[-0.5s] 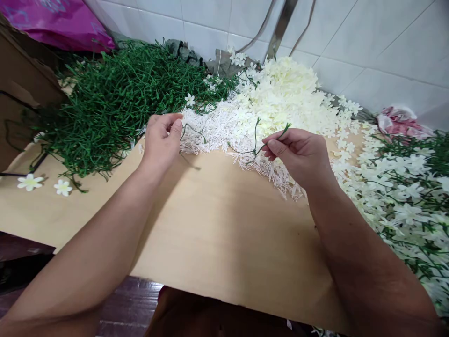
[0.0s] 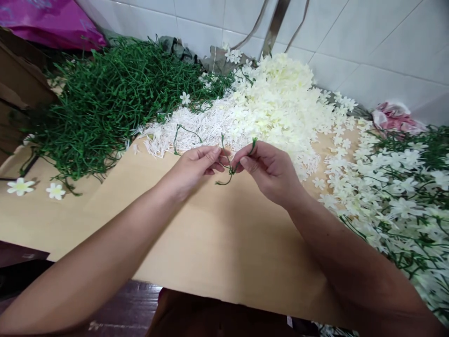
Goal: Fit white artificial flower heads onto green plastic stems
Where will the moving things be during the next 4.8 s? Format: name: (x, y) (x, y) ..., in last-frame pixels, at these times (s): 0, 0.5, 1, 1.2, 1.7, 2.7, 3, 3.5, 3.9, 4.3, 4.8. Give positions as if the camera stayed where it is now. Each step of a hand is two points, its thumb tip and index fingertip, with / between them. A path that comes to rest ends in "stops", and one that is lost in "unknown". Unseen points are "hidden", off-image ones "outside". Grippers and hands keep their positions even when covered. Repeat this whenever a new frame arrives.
green forked plastic stem: (240, 161) (233, 192) (240, 166) (237, 166) (212, 170) (229, 194) stops
green forked plastic stem: (226, 167) (205, 147) (163, 141) stops
white artificial flower head: hidden hidden hidden hidden hidden (233, 126) (235, 140) (234, 147) stops
left hand: (229, 147)/(232, 157) (206, 138)/(202, 128) (204, 139)/(204, 138) (229, 152)/(229, 163) (226, 158)/(223, 164) (234, 125)/(234, 128) (238, 140)/(231, 138) (235, 145)/(231, 140) (235, 143)/(231, 140) (233, 148)/(231, 142) (239, 149)/(231, 142)
right hand: (238, 157)/(238, 165) (229, 191)/(238, 200) (241, 155)/(244, 159) (238, 157)/(240, 160) (227, 147)/(220, 147) (252, 134)/(250, 134) (243, 140)/(240, 141) (241, 146)/(240, 151) (239, 144)/(237, 150) (241, 143)/(241, 150) (235, 145)/(237, 145)

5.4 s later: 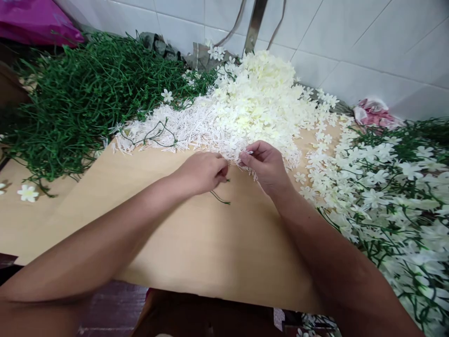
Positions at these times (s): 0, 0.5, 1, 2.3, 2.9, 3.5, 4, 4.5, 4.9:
green forked plastic stem: (219, 196) (219, 172) (220, 173) (214, 184) (217, 183) (217, 186) (220, 187) (223, 168) (207, 163)
white artificial flower head: (245, 156) (237, 161) (239, 160) (231, 172) (233, 168) (230, 174) (231, 172) (242, 156) (224, 184)
left hand: (221, 177)/(223, 177) (226, 164)/(228, 161) (236, 160)/(230, 160) (232, 168)/(230, 169) (235, 161)/(224, 171) (232, 167)/(225, 176) (231, 166)/(223, 175) (231, 139)/(223, 163) (218, 139)/(220, 164)
right hand: (237, 155)/(246, 154) (238, 161)/(243, 160) (241, 160)/(245, 160) (228, 172)/(239, 172) (231, 168)/(239, 170) (225, 174)/(234, 177) (227, 172)/(236, 173) (237, 159)/(246, 156) (233, 180)/(227, 190)

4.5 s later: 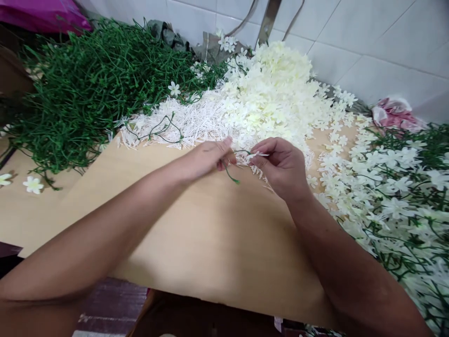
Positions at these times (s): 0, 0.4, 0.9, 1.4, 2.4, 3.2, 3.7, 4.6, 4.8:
green forked plastic stem: (232, 168) (216, 163) (210, 182) (210, 190) (206, 182) (206, 182) (206, 182) (230, 163) (229, 163)
white artificial flower head: (253, 156) (233, 187) (227, 194) (221, 206) (220, 200) (220, 200) (220, 200) (212, 179) (211, 178)
white artificial flower head: hidden hidden hidden hidden (233, 129) (239, 146) (242, 143) (238, 162) (238, 162)
left hand: (242, 138)/(231, 163) (228, 137)/(228, 164) (213, 165)/(226, 153) (220, 184)/(220, 191) (237, 130)/(235, 129) (245, 152)/(238, 146) (250, 146)/(237, 148) (231, 168)/(226, 164) (230, 168)/(227, 165)
right hand: (247, 159)/(256, 157) (244, 183)/(237, 194) (233, 193)/(223, 196) (224, 149)/(217, 151) (253, 142)/(250, 141) (244, 150)/(246, 151) (240, 147)/(248, 145) (238, 162)/(240, 165) (239, 160)/(241, 164)

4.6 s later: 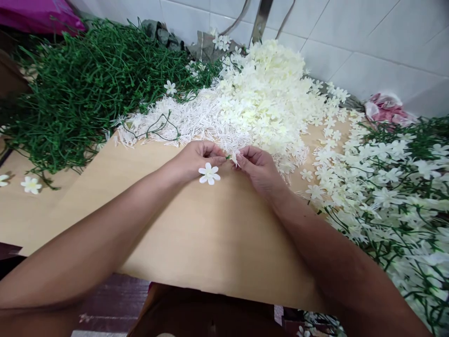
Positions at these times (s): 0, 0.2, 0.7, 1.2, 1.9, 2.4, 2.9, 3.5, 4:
green forked plastic stem: (226, 157) (226, 157) (206, 176) (206, 177) (206, 179) (208, 177) (213, 180) (211, 176) hidden
white artificial flower head: (209, 173) (209, 173) (216, 187) (214, 190) (215, 188) (220, 188) (220, 192) (218, 186) hidden
white artificial flower head: (234, 156) (235, 156) (232, 159) (234, 161) (230, 165) (233, 161) (231, 165) (231, 157) hidden
left hand: (227, 162)/(223, 159) (227, 163)/(224, 160) (235, 161)/(225, 158) (237, 158)/(224, 159) (233, 167)/(224, 164) (238, 162)/(226, 164) (239, 163)/(226, 174) (239, 155)/(228, 168) (236, 157)/(235, 170)
right hand: (234, 156)/(237, 160) (235, 153)/(237, 159) (227, 163)/(236, 161) (230, 164)/(237, 163) (222, 171)/(232, 167) (231, 163)/(237, 162) (223, 171)/(234, 167) (225, 163)/(236, 160) unknown

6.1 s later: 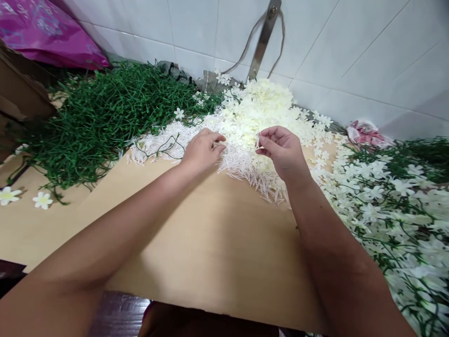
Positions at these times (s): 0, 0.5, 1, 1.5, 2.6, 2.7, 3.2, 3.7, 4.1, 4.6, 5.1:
green forked plastic stem: (156, 152) (156, 152) (156, 152) (156, 152) (156, 152) (156, 152) (156, 152) (179, 104) (216, 176) (211, 197) (209, 196)
white artificial flower head: hidden hidden (224, 124) (233, 158) (241, 157) (240, 156) (246, 161) (240, 166) (248, 157) (233, 172) (231, 172)
left hand: (224, 147)/(226, 143) (226, 135)/(229, 132) (224, 130)/(223, 130) (232, 155)/(230, 162) (240, 158)/(235, 157) (241, 159)/(237, 158) (207, 147)/(204, 147) (184, 96)/(185, 104) (226, 145)/(229, 157) (238, 178)/(226, 191) (237, 181)/(223, 191)
right hand: (256, 139)/(260, 138) (248, 154)/(252, 156) (250, 161)/(256, 160) (247, 162)/(250, 163) (242, 157)/(246, 158) (241, 157)/(245, 156) (240, 164)/(245, 163) (234, 168)/(238, 168) (245, 158)/(249, 159) (230, 174)/(236, 177) (229, 174)/(235, 176)

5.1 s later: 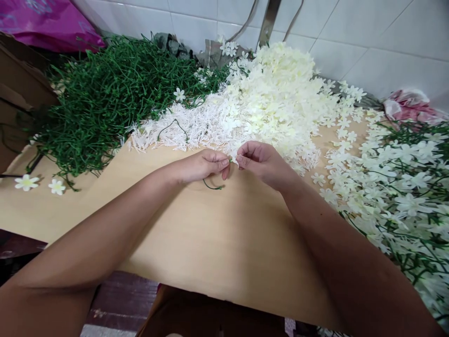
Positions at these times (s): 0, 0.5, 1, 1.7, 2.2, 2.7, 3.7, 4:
green forked plastic stem: (208, 183) (205, 184) (204, 186) (206, 188) (220, 157) (221, 177) (222, 193) (217, 201)
white artificial flower head: (234, 157) (233, 160) (233, 167) (231, 168) (253, 150) (247, 171) (245, 189) (238, 186)
left hand: (240, 167)/(225, 178) (240, 165)/(218, 174) (235, 170)/(216, 175) (230, 175)/(218, 175) (229, 148)/(225, 159) (230, 156)/(225, 169) (239, 192)/(236, 184) (237, 152)/(233, 149)
right hand: (232, 159)/(239, 162) (228, 163)/(237, 164) (226, 170)/(236, 168) (224, 171)/(236, 169) (250, 149)/(258, 150) (258, 162)/(251, 171) (248, 161)/(243, 164) (257, 151)/(256, 154)

